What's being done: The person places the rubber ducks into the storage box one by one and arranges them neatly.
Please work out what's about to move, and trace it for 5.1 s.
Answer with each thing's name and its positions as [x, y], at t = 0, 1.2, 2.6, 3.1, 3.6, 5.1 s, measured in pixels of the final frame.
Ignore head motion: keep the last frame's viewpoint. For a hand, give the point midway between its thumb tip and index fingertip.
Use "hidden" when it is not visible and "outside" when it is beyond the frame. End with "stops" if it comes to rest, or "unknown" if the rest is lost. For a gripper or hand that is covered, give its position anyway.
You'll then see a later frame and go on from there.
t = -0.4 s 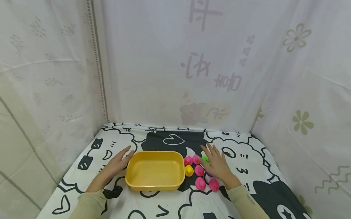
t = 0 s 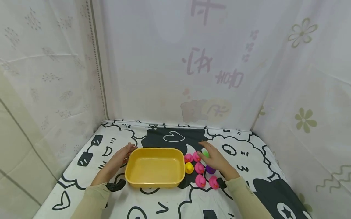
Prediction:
pink rubber duck: [189, 158] [188, 158] [188, 148] [184, 147] [174, 149] [144, 162]
left hand: [128, 144] [131, 152] stops
right hand: [194, 149] [183, 159] [184, 147] [180, 146] [169, 147] [137, 160]

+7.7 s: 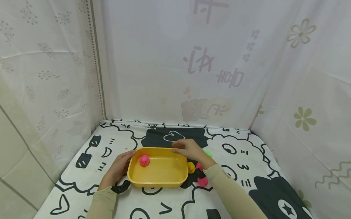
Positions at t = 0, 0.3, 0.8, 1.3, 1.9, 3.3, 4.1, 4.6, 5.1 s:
right hand: [167, 149] [177, 149] [191, 151] [194, 155] stops

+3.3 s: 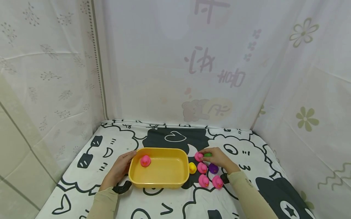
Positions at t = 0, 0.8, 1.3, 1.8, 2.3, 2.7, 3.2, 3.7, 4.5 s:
pink rubber duck: [199, 157] [199, 157] [199, 157] [199, 156] [198, 152] [198, 149] [193, 146] [181, 147] [164, 154]
right hand: [196, 157] [195, 158] [195, 157] [195, 156] [195, 152] [194, 150] [190, 147] [177, 147] [160, 154]

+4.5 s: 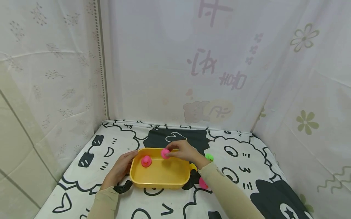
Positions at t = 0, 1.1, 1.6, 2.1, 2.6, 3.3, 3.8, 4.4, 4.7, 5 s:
pink rubber duck: [166, 154] [157, 160] stops
right hand: [161, 154] [152, 159] [152, 161] [151, 163] [152, 163] [151, 162] [153, 160] [160, 155] [166, 152] [178, 150]

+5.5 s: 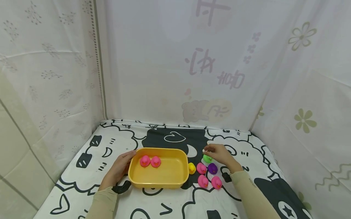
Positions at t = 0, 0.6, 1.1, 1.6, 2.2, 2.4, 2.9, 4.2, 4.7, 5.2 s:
green rubber duck: [207, 158] [207, 158] [208, 158] [207, 157] [208, 158] [207, 158] [208, 158] [205, 155] [201, 151] [191, 147]
right hand: [199, 153] [203, 156] [205, 158] [205, 157] [204, 158] [204, 158] [204, 158] [201, 155] [197, 151] [187, 147]

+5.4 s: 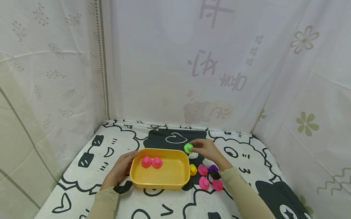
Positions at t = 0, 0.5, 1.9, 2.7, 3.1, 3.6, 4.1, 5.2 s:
green rubber duck: [189, 148] [179, 152] [168, 163] stops
right hand: [185, 148] [175, 152] [163, 164] [164, 164] [163, 164] [163, 163] [163, 162] [177, 156]

